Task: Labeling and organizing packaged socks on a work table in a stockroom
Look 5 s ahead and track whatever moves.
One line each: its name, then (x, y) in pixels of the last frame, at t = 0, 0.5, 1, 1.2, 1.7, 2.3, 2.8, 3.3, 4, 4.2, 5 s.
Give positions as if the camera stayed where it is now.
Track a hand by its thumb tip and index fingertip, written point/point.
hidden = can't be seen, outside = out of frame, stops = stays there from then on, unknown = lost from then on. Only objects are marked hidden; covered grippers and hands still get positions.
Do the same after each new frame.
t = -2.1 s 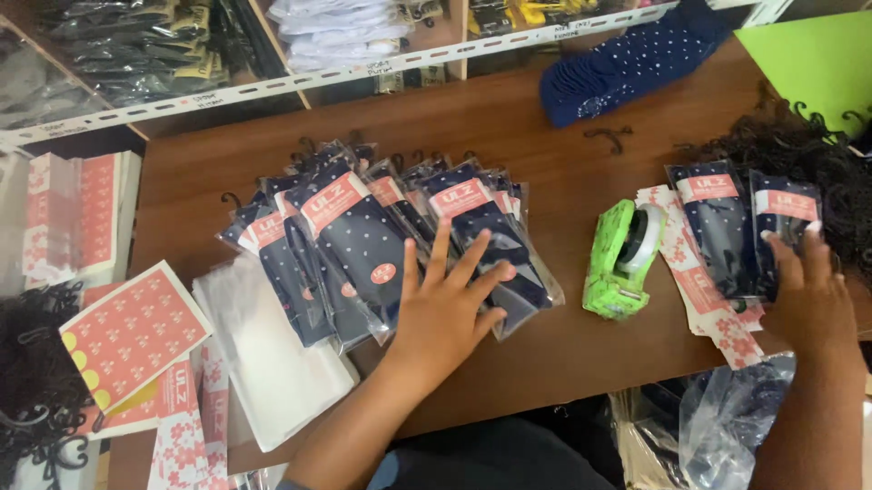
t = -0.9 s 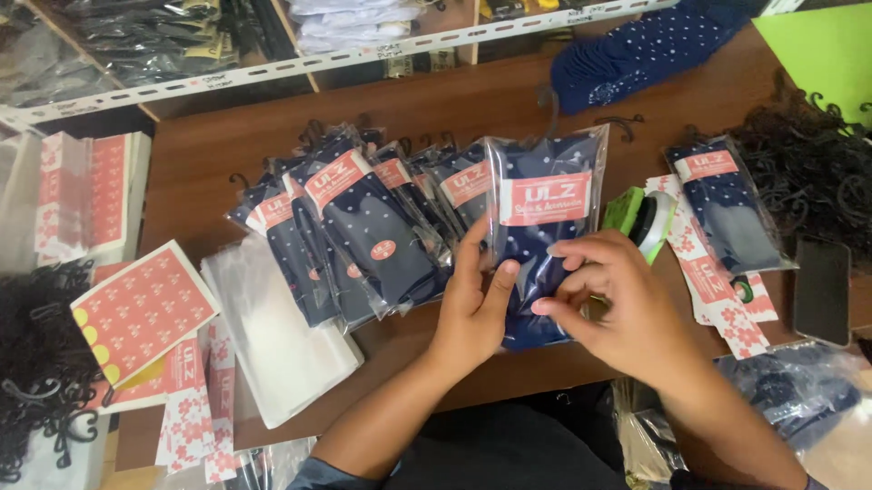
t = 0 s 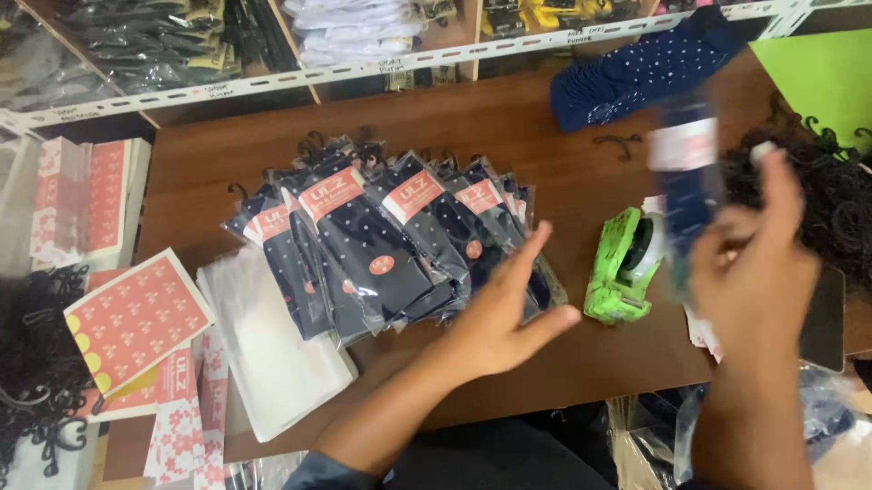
packaged navy dotted socks: (687, 191) (530, 248) (519, 263) (466, 246) (444, 223) (385, 221) (387, 210) (345, 208) (188, 148) (172, 152) (172, 152)
stack of packaged navy socks: (361, 245) (361, 245) (361, 245) (361, 245) (375, 233) (358, 260) (361, 253) (308, 263) (166, 179) (201, 172) (218, 168)
bunch of packaged navy and gray socks: hidden hidden hidden hidden (529, 244) (529, 244) (529, 244) (529, 244) (529, 244) (529, 244) (502, 247)
left hand: (561, 306)/(540, 229) (511, 269)/(467, 201) (504, 283)/(471, 215) (460, 274)/(419, 206) (342, 235)/(285, 222) (355, 229)/(326, 212) (366, 237)/(346, 221) (313, 255)/(270, 206) (136, 149)/(150, 173) (151, 133)/(134, 139) (419, 287)/(413, 228)
right hand: (713, 245)/(748, 173) (563, 323)/(537, 289) (527, 336)/(550, 288) (497, 312)/(541, 210) (461, 243)/(472, 189) (396, 233)/(421, 181) (400, 237)/(421, 175) (340, 236)/(374, 160) (185, 166)/(240, 131) (161, 168)/(210, 120) (524, 263)/(545, 220)

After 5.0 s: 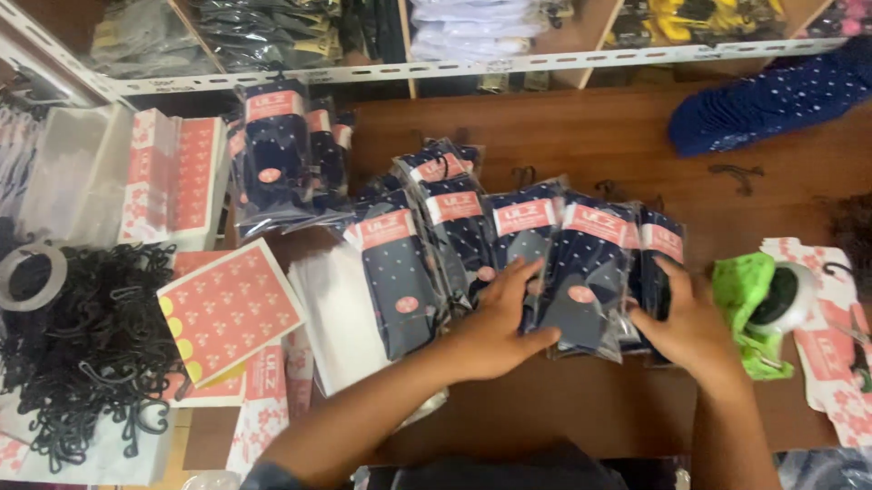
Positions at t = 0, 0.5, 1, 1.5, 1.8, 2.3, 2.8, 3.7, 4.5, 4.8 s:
bunch of packaged navy and gray socks: (589, 272) (568, 271) (598, 286) (644, 283) (625, 176) (428, 131) (508, 148) (583, 124) (447, 137) (390, 152)
bundle of packaged dotted socks: (409, 272) (409, 272) (409, 272) (409, 272) (409, 272) (412, 277) (442, 266) (554, 299) stops
packaged dark dotted socks: hidden hidden hidden hidden hidden hidden hidden (449, 215) (467, 240) (467, 240)
left hand: (549, 330)/(537, 260) (563, 276)/(509, 233) (610, 323)/(595, 257) (500, 298)/(476, 237) (325, 238)/(283, 198) (382, 246)/(354, 235) (484, 265)/(447, 217) (484, 216)/(479, 183) (292, 128)/(269, 105) (309, 164)/(280, 134)
right hand: (637, 303)/(663, 258) (649, 265)/(675, 230) (619, 282)/(649, 251) (677, 291)/(691, 257) (674, 197)/(666, 156) (443, 121)/(439, 123) (526, 143)/(516, 141) (648, 143)/(618, 127) (485, 121)/(498, 111) (404, 143)/(440, 108)

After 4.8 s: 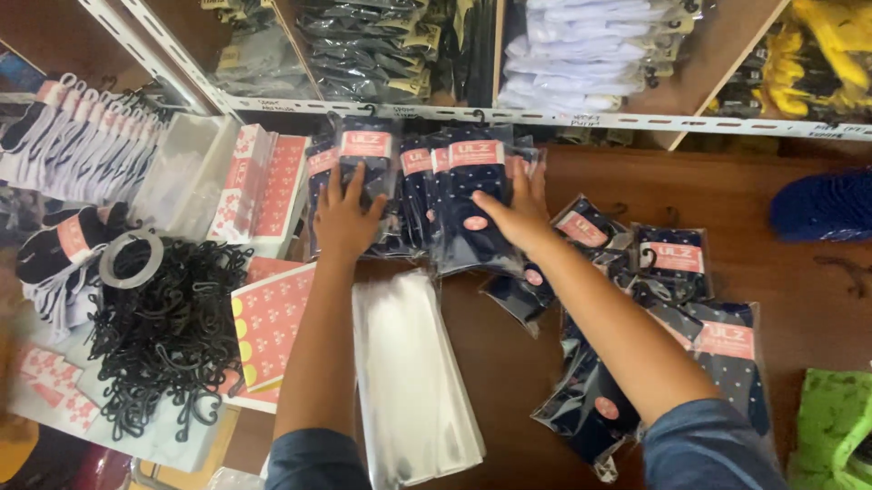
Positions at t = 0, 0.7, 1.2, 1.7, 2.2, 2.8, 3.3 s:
bundle of packaged dotted socks: (606, 388) (606, 388) (639, 400) (655, 442) (565, 413) (466, 433) (332, 343)
packaged gray dotted socks: (729, 367) (729, 367) (745, 412) outside (807, 461) (638, 288) (647, 281)
packaged dark dotted socks: (552, 259) (542, 281) (682, 358) (682, 358) (682, 358) (682, 358) (626, 363)
packaged dark dotted socks: (670, 275) (670, 275) (670, 275) (670, 275) (670, 275) (597, 290) (627, 277)
left hand: (383, 199)/(362, 167) (428, 203)/(413, 171) (627, 386)/(598, 313) (666, 420)/(592, 310) (545, 409)/(538, 354) (409, 368)/(473, 357) (300, 308)/(307, 293)
right hand: (477, 193)/(518, 162) (559, 253)/(559, 215) (701, 370)/(763, 341) (694, 423)/(756, 361) (762, 400)/(768, 384) (619, 264)/(631, 268) (630, 253)/(677, 238)

